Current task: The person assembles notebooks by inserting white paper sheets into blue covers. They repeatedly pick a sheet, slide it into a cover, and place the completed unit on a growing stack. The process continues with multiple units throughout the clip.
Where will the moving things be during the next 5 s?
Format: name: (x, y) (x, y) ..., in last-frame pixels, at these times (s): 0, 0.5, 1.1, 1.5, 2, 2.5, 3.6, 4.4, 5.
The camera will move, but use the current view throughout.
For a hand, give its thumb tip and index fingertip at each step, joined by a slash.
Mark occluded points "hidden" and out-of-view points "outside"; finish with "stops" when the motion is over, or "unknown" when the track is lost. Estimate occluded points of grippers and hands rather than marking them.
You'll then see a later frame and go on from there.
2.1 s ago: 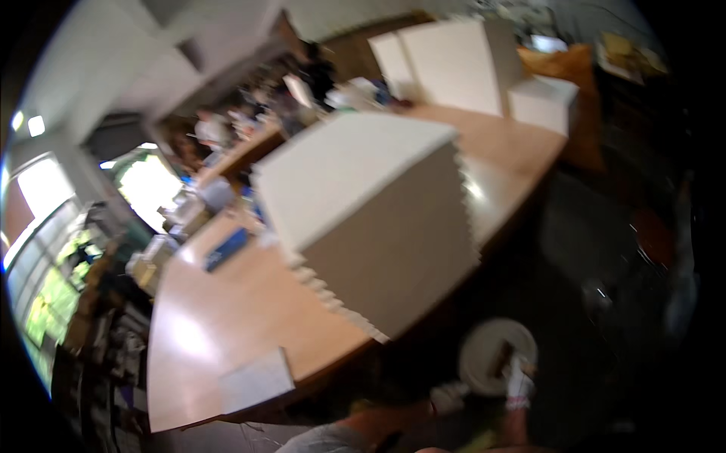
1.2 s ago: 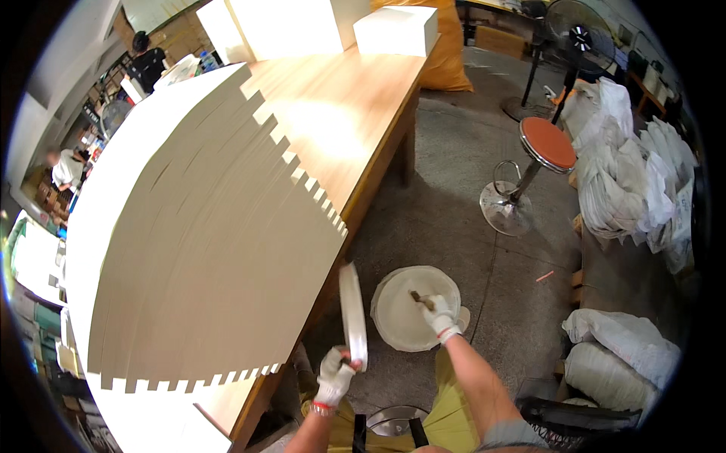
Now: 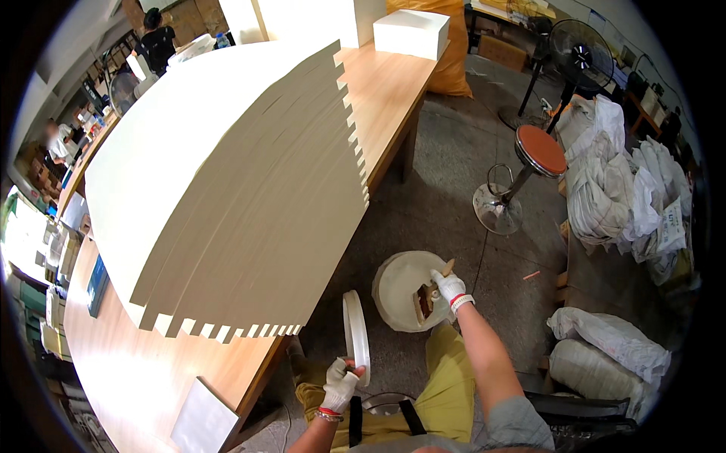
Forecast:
wide wooden-handled glue brush: (430, 297) (438, 315) (432, 293) (448, 292) (465, 288) (443, 261) (356, 218) (297, 282) (328, 251)
round white bucket lid: (356, 337) (351, 336) (360, 335) (360, 306) (411, 292) (425, 298) stops
left hand: (362, 369)/(357, 365) (359, 366)/(354, 363) (366, 359)/(361, 357) (371, 332)/(362, 331) (422, 329)/(420, 327) (424, 351)/(421, 335) (159, 161)/(175, 141) (158, 171)/(183, 135) (154, 169)/(179, 137)
right hand: (432, 270)/(441, 276) (454, 288)/(451, 290) (464, 287)/(454, 288) (478, 293)/(466, 293) (495, 294)/(484, 294) (477, 270)/(473, 261) (354, 249)/(369, 238) (389, 233)/(337, 235) (353, 284)/(355, 289)

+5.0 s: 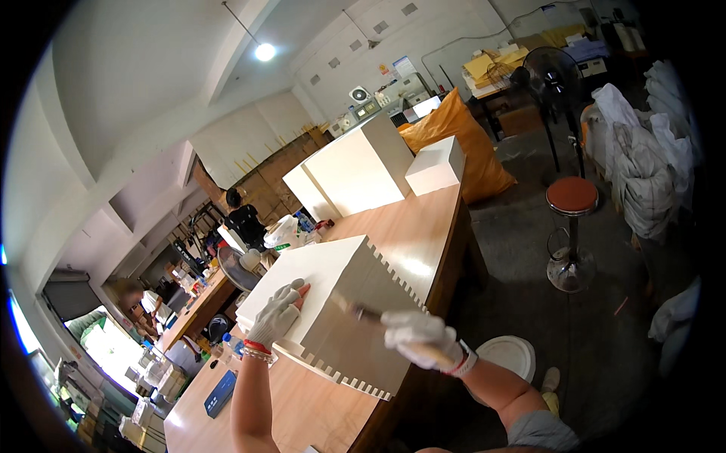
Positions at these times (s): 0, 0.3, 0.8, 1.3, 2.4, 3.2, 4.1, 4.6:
wide wooden-handled glue brush: (380, 319) (373, 336) (377, 326) (380, 367) (336, 394) (351, 355) (410, 247) (415, 233)
left hand: (297, 303)/(307, 289) (300, 302)/(310, 287) (298, 303)/(307, 288) (299, 300)/(308, 284) (302, 305)/(309, 287) (310, 296)/(318, 281) (314, 297)/(316, 283) (307, 301)/(311, 286)
right hand: (396, 334)/(394, 333) (389, 353)/(388, 355) (391, 349)/(389, 350) (391, 393)/(388, 391) (370, 409)/(364, 410) (381, 376)/(382, 376) (422, 253)/(425, 249) (424, 243)/(428, 239)

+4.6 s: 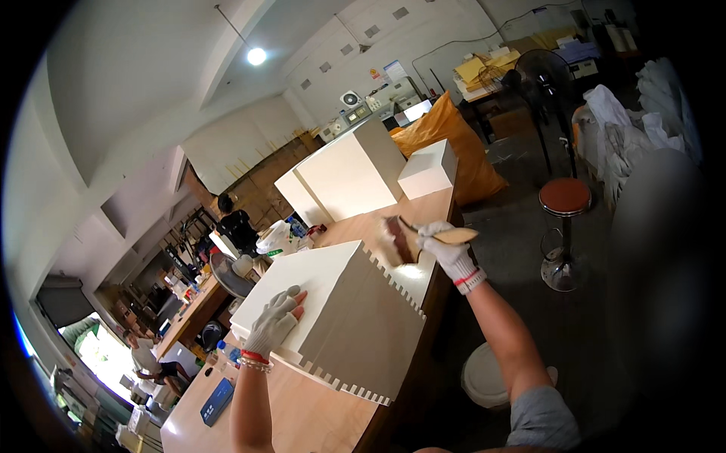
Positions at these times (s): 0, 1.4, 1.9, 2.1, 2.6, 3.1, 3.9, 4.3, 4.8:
wide wooden-handled glue brush: (410, 239) (435, 263) (397, 329) (433, 271) (437, 287) (402, 405) (375, 340) (364, 377) (337, 401)
left hand: (303, 310)/(306, 294) (293, 309)/(294, 298) (289, 310)/(290, 299) (295, 308)/(294, 294) (291, 310)/(291, 296) (291, 306)/(295, 294) (300, 307)/(302, 296) stops
right hand: (418, 248)/(423, 244) (439, 279)/(440, 279) (420, 327)/(420, 324) (436, 288)/(436, 287) (449, 288)/(455, 282) (419, 403)/(418, 403) (388, 367)/(385, 361) (383, 414)/(378, 410) (362, 420)/(358, 420)

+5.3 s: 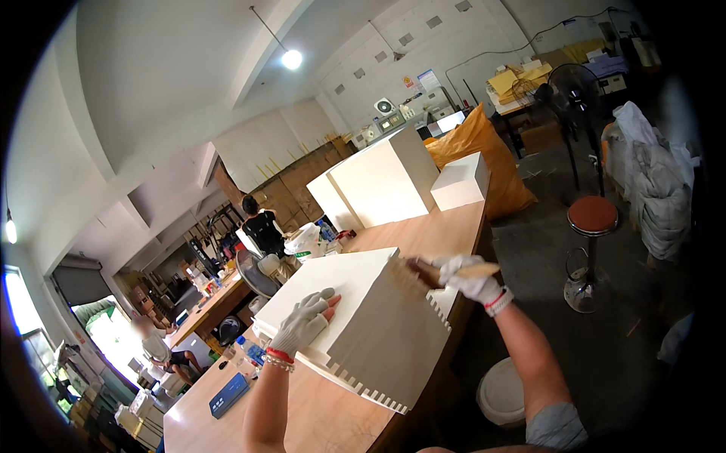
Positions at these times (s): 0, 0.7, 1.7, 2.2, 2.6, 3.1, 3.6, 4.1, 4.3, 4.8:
wide wooden-handled glue brush: (431, 274) (426, 311) (471, 311) (453, 332) (419, 417) (419, 409) (414, 426) (449, 348) (454, 323) (458, 306)
left hand: (331, 310)/(336, 297) (321, 313)/(325, 301) (318, 311)/(319, 302) (321, 308)/(324, 297) (318, 310)/(324, 300) (322, 309)/(326, 299) (321, 310)/(324, 299) stops
right hand: (447, 279)/(449, 277) (450, 309)/(453, 308) (488, 309)/(493, 307) (475, 333)/(474, 333) (445, 407)/(446, 405) (438, 413)/(442, 411) (438, 417)/(441, 415) (472, 342)/(475, 340) (474, 316)/(477, 317) (471, 311)/(475, 311)

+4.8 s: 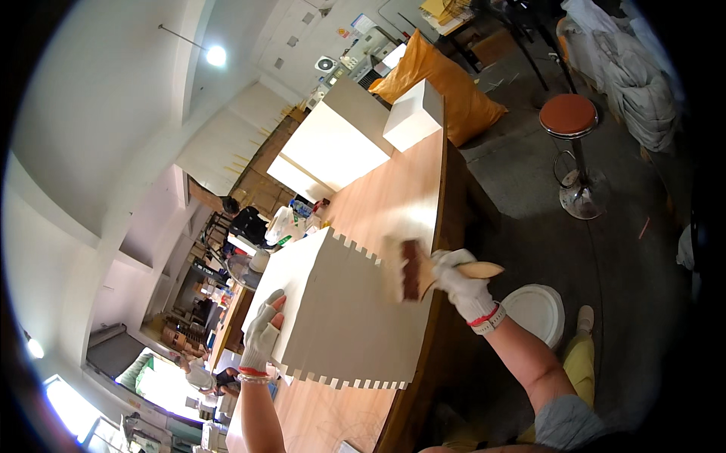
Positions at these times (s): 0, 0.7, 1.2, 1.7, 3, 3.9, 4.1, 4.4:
wide wooden-handled glue brush: (420, 271) (365, 238) (420, 229) (428, 308) (364, 396) (309, 423) (351, 335) (419, 194)
right hand: (437, 273)/(441, 272) (382, 242)/(385, 239) (429, 242)/(433, 239) (448, 303)/(455, 300) (390, 411)/(387, 410) (360, 429)/(353, 429) (384, 322)/(378, 316) (423, 196)/(427, 192)

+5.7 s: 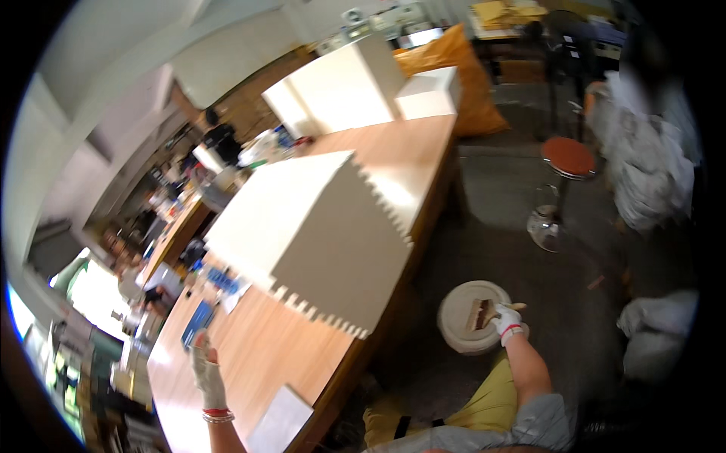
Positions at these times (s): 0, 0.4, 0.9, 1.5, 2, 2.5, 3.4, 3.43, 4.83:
left hand: (212, 346)/(203, 330) (243, 450)/(246, 447) (263, 445)/(264, 439) (258, 445)/(259, 440) (263, 438)/(249, 434) (259, 437)/(248, 433) (265, 359)/(259, 355) (263, 359)/(258, 355) (250, 410)/(238, 403)
right hand: (503, 303)/(503, 300) (504, 306)/(503, 303) (320, 380)/(320, 372) (320, 368)/(321, 363) (299, 318)/(304, 319) (296, 318)/(305, 326) (462, 300)/(449, 312) (460, 303)/(448, 316) (261, 298)/(263, 302)

